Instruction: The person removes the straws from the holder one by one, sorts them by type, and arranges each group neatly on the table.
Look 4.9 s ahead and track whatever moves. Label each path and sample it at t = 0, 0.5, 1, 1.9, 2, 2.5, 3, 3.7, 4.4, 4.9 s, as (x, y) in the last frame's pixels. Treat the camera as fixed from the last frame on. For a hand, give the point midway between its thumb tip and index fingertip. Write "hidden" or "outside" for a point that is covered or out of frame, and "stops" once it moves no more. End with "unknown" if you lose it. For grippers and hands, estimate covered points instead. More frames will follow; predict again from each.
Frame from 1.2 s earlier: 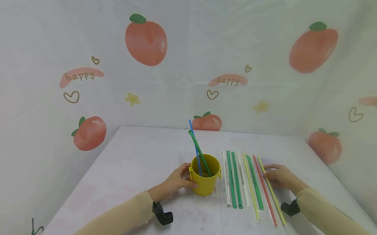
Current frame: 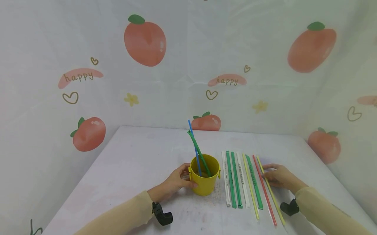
yellow straw: (271, 191) (271, 191) (271, 191) (270, 190) (270, 191) (269, 191) (269, 191) (269, 191) (278, 217) (278, 217)
right hand: (264, 173) (264, 173) (265, 173) (264, 173) (264, 173) (264, 173) (263, 174) (263, 173) (253, 145) (230, 133)

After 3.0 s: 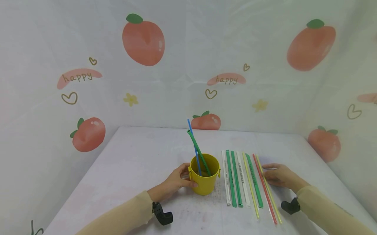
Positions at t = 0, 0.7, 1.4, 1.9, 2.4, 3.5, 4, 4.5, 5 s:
yellow straw: (269, 190) (269, 190) (278, 216) stops
green wrapped straw: (200, 152) (200, 152) (200, 152) (200, 152) (200, 152) (200, 154) (200, 153) (203, 150) (207, 141)
right hand: (263, 172) (263, 172) (253, 144) (230, 132) (206, 138) (196, 150) (197, 152) (200, 147) (207, 134)

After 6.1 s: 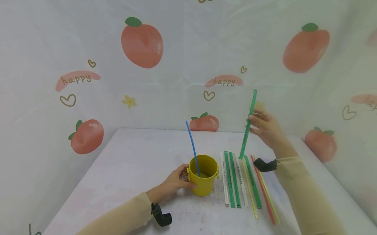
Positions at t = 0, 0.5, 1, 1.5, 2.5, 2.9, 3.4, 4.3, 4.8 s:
green wrapped straw: (249, 124) (259, 139) (266, 157) (272, 169) (269, 181) stops
right hand: (250, 115) (260, 128) (265, 145) (271, 157) (264, 169) (263, 170) (265, 171) stops

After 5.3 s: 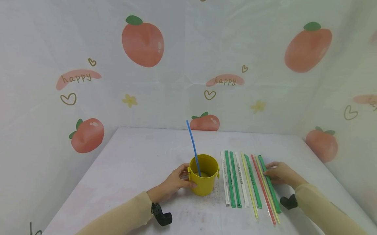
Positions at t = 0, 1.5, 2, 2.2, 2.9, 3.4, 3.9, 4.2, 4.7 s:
green wrapped straw: (270, 183) (270, 185) (265, 165) stops
right hand: (266, 173) (268, 173) (264, 159) (257, 149) (221, 132) (201, 134) (191, 138) (190, 141) (190, 143)

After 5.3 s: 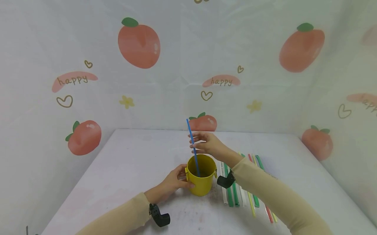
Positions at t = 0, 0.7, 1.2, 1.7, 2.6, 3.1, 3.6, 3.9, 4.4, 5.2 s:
blue straw: (194, 148) (202, 142) (213, 131) (234, 120) (252, 140) (260, 151) (269, 155) (273, 158) (280, 164) (281, 179)
right hand: (189, 141) (197, 133) (213, 116) (236, 105) (253, 126) (259, 134) (268, 138) (272, 141) (276, 146) (275, 162)

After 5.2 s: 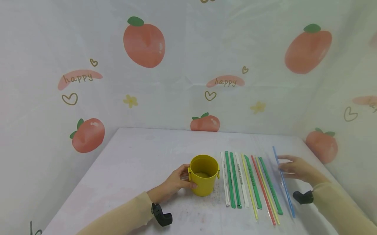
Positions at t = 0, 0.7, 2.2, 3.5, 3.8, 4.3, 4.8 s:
blue straw: (284, 181) (283, 185) (281, 188) (280, 189) (280, 189) (280, 189) (274, 188)
right hand: (278, 164) (276, 168) (273, 172) stops

